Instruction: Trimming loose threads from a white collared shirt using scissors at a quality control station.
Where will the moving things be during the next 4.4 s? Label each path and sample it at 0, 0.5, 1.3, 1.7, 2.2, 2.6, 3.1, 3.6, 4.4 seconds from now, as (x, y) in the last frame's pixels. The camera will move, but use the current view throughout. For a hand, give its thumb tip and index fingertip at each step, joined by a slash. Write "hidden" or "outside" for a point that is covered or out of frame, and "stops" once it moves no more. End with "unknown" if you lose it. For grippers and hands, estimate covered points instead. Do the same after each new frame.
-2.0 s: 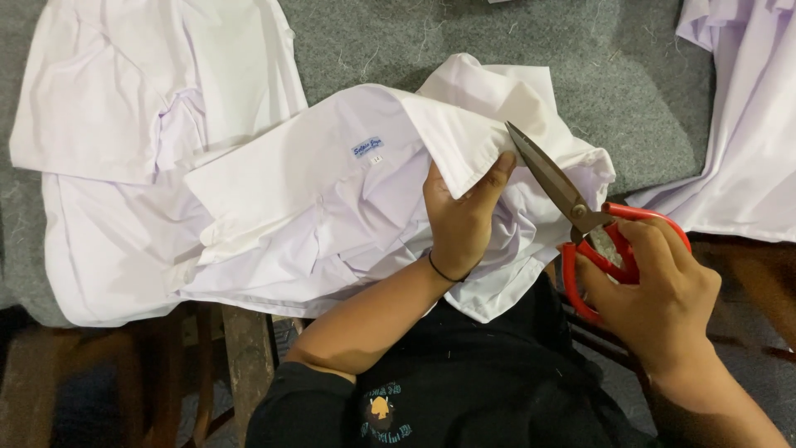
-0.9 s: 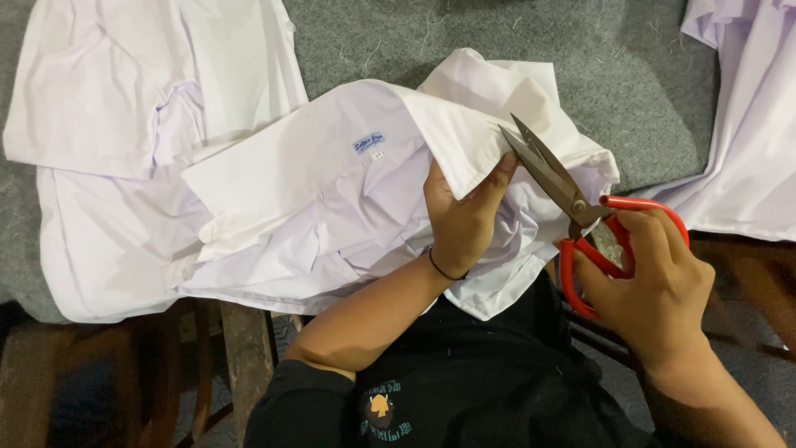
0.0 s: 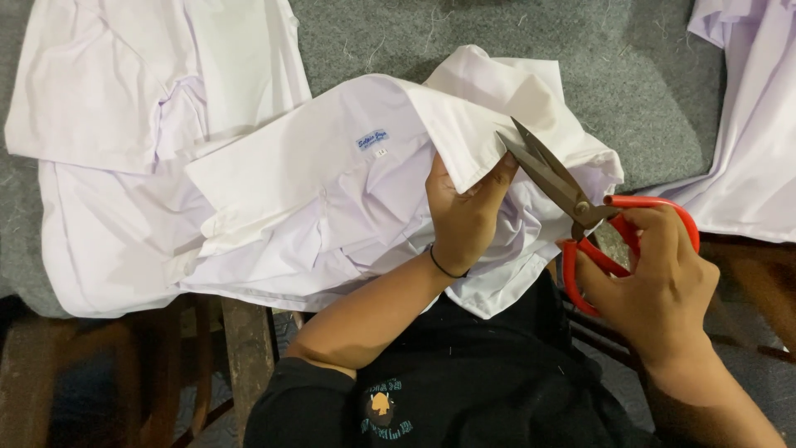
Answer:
red-handled scissors: (595, 220) (592, 217) (594, 216) (589, 212) (586, 211) (583, 211) (582, 211) (613, 205) (624, 194)
left hand: (510, 160)/(492, 126) (514, 160)/(495, 127) (515, 153)/(494, 123) (510, 159)/(491, 129) (512, 161)/(493, 128) (508, 164)/(491, 134) (508, 162)/(492, 131) (501, 160)/(477, 126) (493, 192)/(486, 162)
right hand: (572, 242)/(626, 213) (574, 238)/(617, 217) (577, 241)/(619, 209) (573, 246)/(618, 198) (565, 243)/(610, 216) (572, 241)/(609, 239) (569, 235)/(614, 251) (591, 232)/(625, 214) (589, 217)/(658, 173)

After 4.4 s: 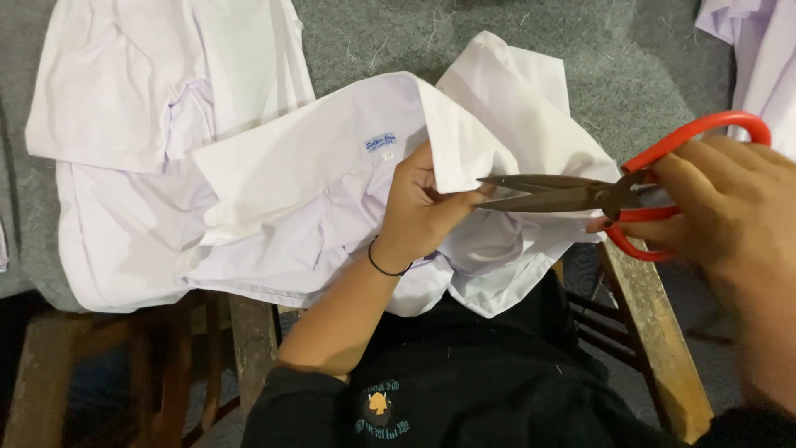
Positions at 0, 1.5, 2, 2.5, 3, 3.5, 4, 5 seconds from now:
red-handled scissors: (622, 195) (591, 188) (610, 184) (600, 190) (601, 191) (602, 187) (605, 186) (652, 98)
white collared shirt with blue label: (392, 184) (375, 190) (371, 191) (370, 193) (370, 194) (370, 194) (369, 195) (383, 187)
left hand: (488, 193)/(481, 164) (465, 218)/(487, 190) (468, 221)/(488, 194) (464, 222)/(484, 200) (465, 221)/(484, 195) (463, 221)/(482, 194) (463, 223)/(482, 193) (449, 202)/(431, 152)
right hand: (587, 218)/(656, 174) (585, 208)/(642, 162) (616, 221)/(621, 139) (611, 223)/(638, 163) (605, 218)/(641, 163) (606, 218)/(638, 161) (613, 225)/(627, 153) (647, 125)/(685, 106)

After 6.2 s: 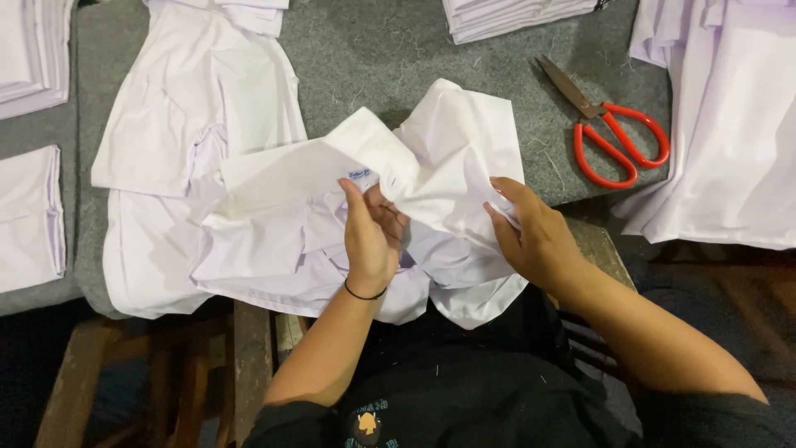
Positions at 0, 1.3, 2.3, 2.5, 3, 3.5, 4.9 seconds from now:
left hand: (343, 193)/(398, 187) (455, 239)/(457, 227) (447, 235)/(446, 243) (447, 231)/(445, 242) (445, 234)/(443, 244) (451, 240)/(450, 243) (459, 240)/(459, 237)
right hand: (491, 212)/(495, 185) (473, 253)/(469, 246) (477, 238)/(477, 226) (476, 238)/(477, 226) (475, 239)/(474, 229) (466, 252)/(467, 246) (477, 239)/(477, 241)

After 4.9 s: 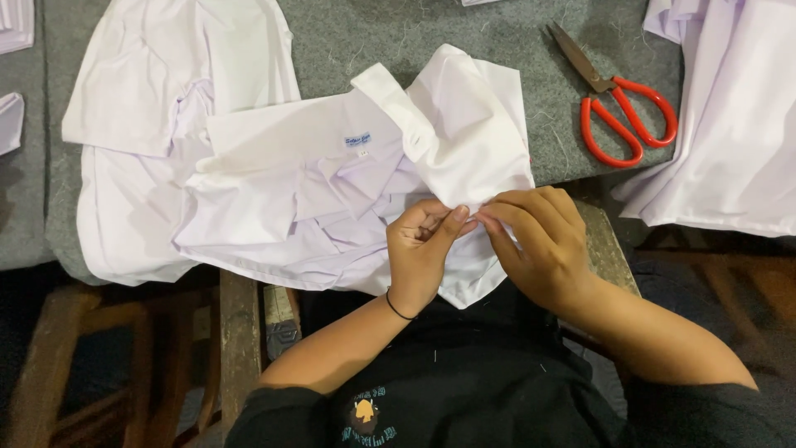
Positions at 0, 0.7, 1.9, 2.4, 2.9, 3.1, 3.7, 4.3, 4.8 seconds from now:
left hand: (463, 210)/(463, 207) (471, 216)/(465, 213) (461, 203)/(468, 182) (458, 209)/(463, 206) (463, 212)/(462, 210) stops
right hand: (484, 207)/(484, 210) (479, 208)/(482, 210) (476, 229)/(484, 213) (472, 215)/(478, 209) (477, 214)/(478, 213) (476, 211)/(476, 213) (483, 203)/(480, 209) (478, 205)/(482, 211) (477, 207)/(475, 209)

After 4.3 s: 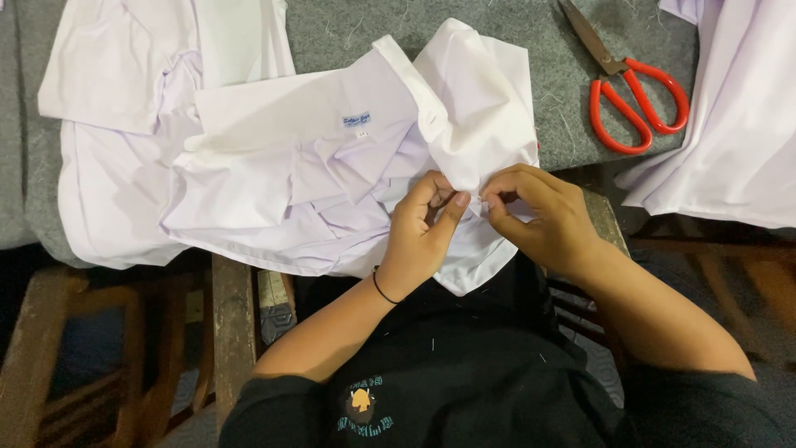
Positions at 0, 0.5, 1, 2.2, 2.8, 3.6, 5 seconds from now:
right hand: (484, 191)/(488, 198) (483, 194)/(480, 195) (489, 195)/(487, 201) (478, 196)/(479, 195) (481, 212)/(486, 207) (478, 210)/(485, 199) (504, 197)/(507, 202)

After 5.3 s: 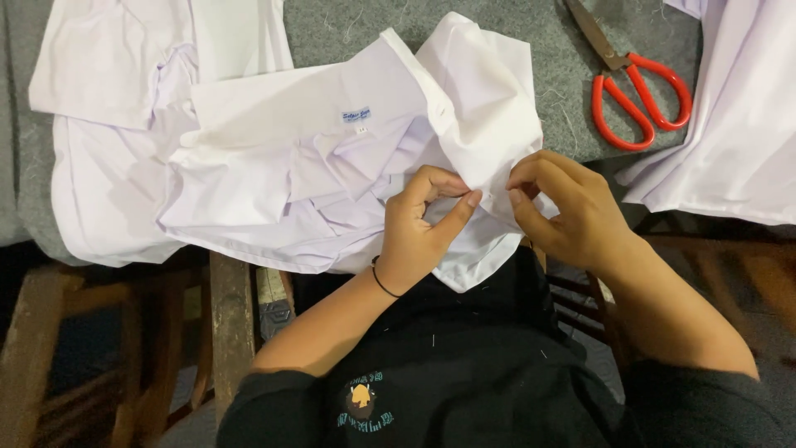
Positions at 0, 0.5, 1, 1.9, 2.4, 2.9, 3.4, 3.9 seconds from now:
red-handled scissors: (622, 70) (622, 70) (631, 68) (637, 188) (634, 185) (627, 182) (632, 179) (634, 176)
left hand: (477, 195)/(466, 188) (513, 159)/(523, 144) (542, 160)/(549, 135) (496, 188)/(513, 147) (491, 193)/(515, 158) (490, 195)/(516, 157) (495, 192)/(518, 158) (489, 195)/(520, 157)
right hand: (513, 185)/(509, 187) (558, 152)/(568, 157) (632, 110)/(656, 87) (607, 228)/(660, 162) (605, 216)/(662, 157) (599, 210)/(652, 154) (604, 200)/(670, 151) (607, 193)/(681, 157)

